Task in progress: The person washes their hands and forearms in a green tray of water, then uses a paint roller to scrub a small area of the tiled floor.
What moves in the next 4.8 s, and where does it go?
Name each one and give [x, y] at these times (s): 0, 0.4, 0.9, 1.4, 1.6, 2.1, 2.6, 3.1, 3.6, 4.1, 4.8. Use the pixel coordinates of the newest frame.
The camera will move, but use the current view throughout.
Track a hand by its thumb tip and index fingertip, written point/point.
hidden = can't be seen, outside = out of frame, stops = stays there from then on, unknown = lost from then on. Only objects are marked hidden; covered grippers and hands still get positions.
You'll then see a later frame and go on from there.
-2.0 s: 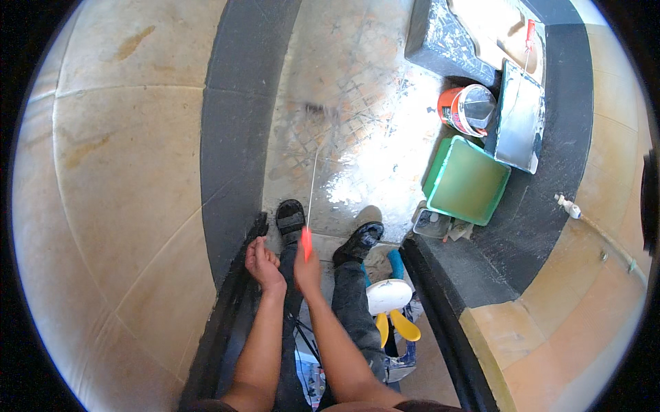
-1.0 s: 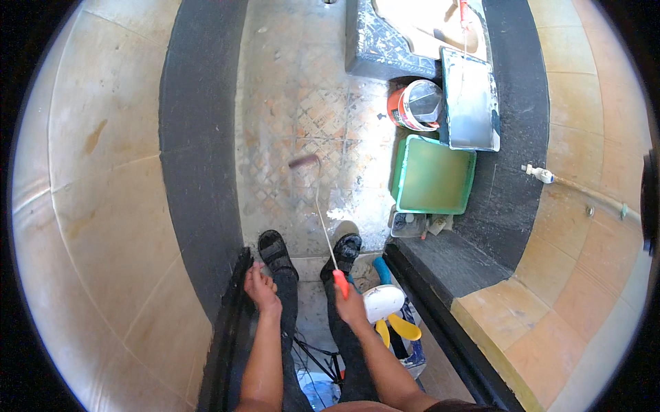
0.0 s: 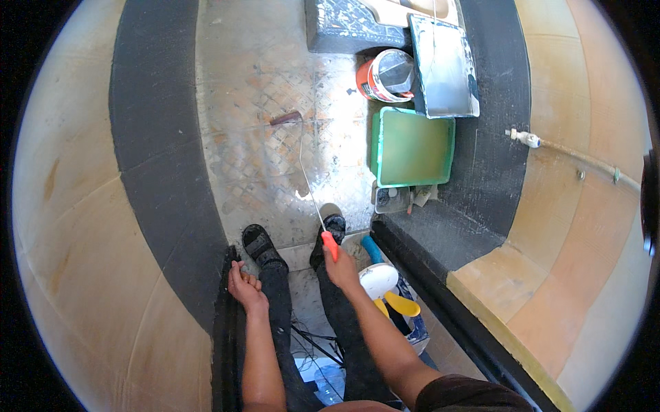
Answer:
long paint roller with orange handle and dark sleeve: [310, 191] [302, 49] [295, 184] [270, 34] [265, 27] [318, 200] [279, 66] [263, 188] [271, 82] [237, 166] [336, 171]
left hand: [230, 264]/[240, 267] [235, 259]/[245, 262] [236, 260]/[246, 261] [237, 254]/[249, 256] [227, 263]/[238, 263] [235, 257]/[246, 258] [235, 255]/[244, 258] [226, 264]/[238, 264] [226, 265]/[236, 265] [215, 268]/[228, 267] [222, 267]/[234, 267]
right hand: [322, 244]/[327, 246] [266, 72]/[266, 89] [316, 257]/[321, 255] [256, 51]/[252, 64] [264, 37]/[262, 55] [333, 261]/[335, 265] [283, 84]/[278, 111] [268, 238]/[272, 245] [269, 118]/[267, 144] [240, 201]/[238, 211] [367, 241]/[368, 240]

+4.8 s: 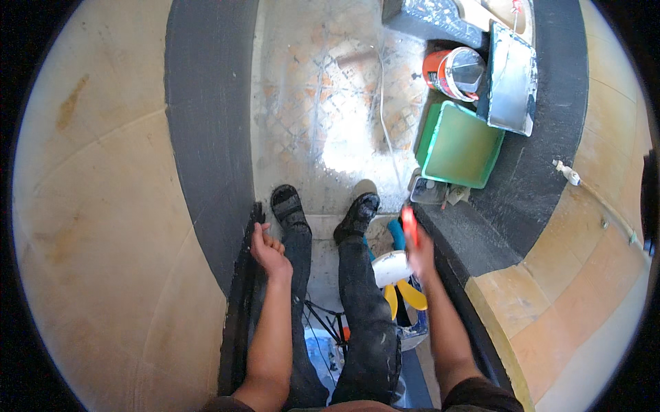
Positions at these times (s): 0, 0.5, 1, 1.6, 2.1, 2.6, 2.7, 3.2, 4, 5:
long paint roller with orange handle and dark sleeve: [391, 151] [383, 167] [355, 177] [315, 55] [340, 4] [327, 109] [367, 51] [316, 128] [348, 37] [338, 149]
right hand: [406, 229]/[405, 227] [386, 224]/[386, 234] [358, 228]/[355, 241] [309, 79]/[303, 101] [338, 16]/[329, 36] [323, 141]/[320, 155] [349, 79]/[341, 99] [303, 165]/[299, 180] [344, 62]/[332, 84] [336, 188]/[335, 201]

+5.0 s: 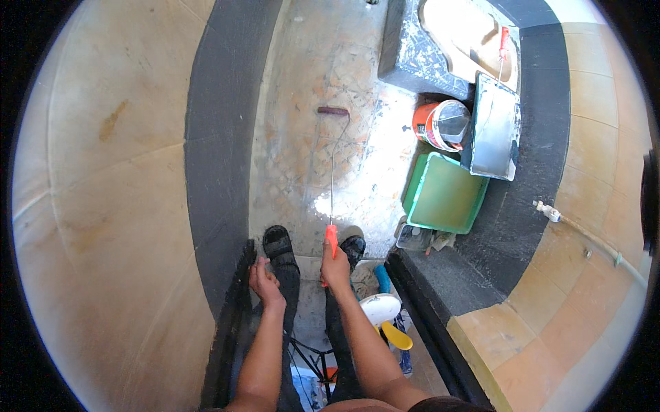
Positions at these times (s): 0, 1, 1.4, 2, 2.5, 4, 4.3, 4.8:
long paint roller with orange handle and dark sleeve: [332, 196] [360, 88] [276, 191] [349, 171] [355, 115] [339, 179] [355, 78] [346, 142]
left hand: [259, 259]/[267, 264] [258, 255]/[267, 259] [251, 264]/[258, 267] [261, 255]/[270, 259] [261, 253]/[270, 258] [268, 251]/[276, 256] [270, 249]/[279, 254] [264, 255]/[275, 260]
right hand: [328, 231]/[326, 243] [351, 110]/[340, 132] [265, 225]/[261, 233] [339, 214]/[336, 221] [342, 150]/[334, 172] [333, 216]/[330, 228] [346, 107]/[340, 128] [337, 175]/[334, 192]

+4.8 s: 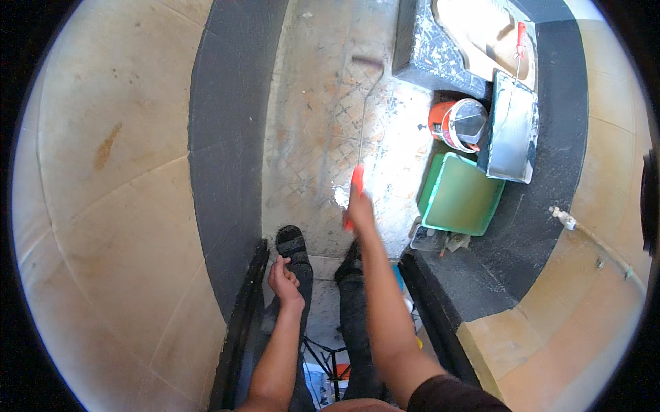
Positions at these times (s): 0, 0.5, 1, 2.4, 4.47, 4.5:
long paint roller with orange handle and dark sleeve: [362, 142] [359, 148] [370, 62] [327, 209] [327, 199] [328, 200]
left hand: [278, 257]/[288, 262] [276, 256]/[286, 263] [273, 257]/[287, 263] [310, 260]/[329, 258] [323, 254]/[334, 259] [323, 254]/[334, 259]
right hand: [353, 176]/[349, 193] [348, 190]/[344, 205] [336, 76]/[325, 89] [325, 264]/[330, 257] [480, 212]/[473, 219] [474, 214]/[470, 219]

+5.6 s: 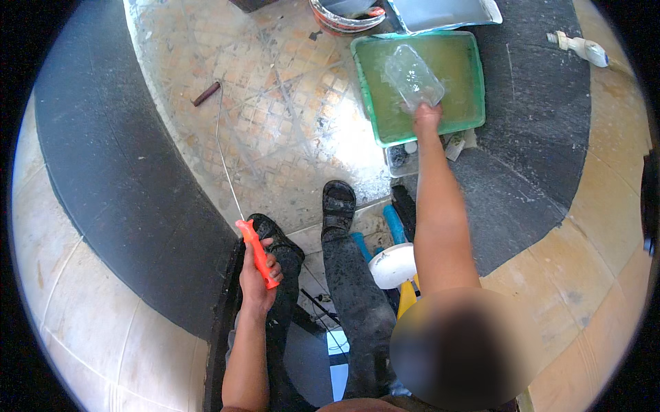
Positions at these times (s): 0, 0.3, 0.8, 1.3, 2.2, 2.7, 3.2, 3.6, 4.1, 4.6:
long paint roller with orange handle and dark sleeve: [230, 185] [229, 193] [232, 201] [236, 215] [228, 210] [239, 198] [236, 219] [234, 222] [240, 227] [236, 216]
clear rectangular plastic container: [415, 78] [400, 79] outside hidden [430, 94] [407, 88] outside hidden hidden [422, 76]
left hand: [247, 243]/[270, 242] [253, 248]/[273, 245] [258, 253]/[278, 252] [259, 267]/[277, 264] [245, 264]/[270, 261] [249, 258]/[270, 256] [257, 270]/[279, 269] [250, 274]/[272, 274] [257, 279]/[279, 276] [253, 275]/[272, 272]
right hand: [419, 100]/[427, 89] [415, 100]/[423, 91] outside unknown

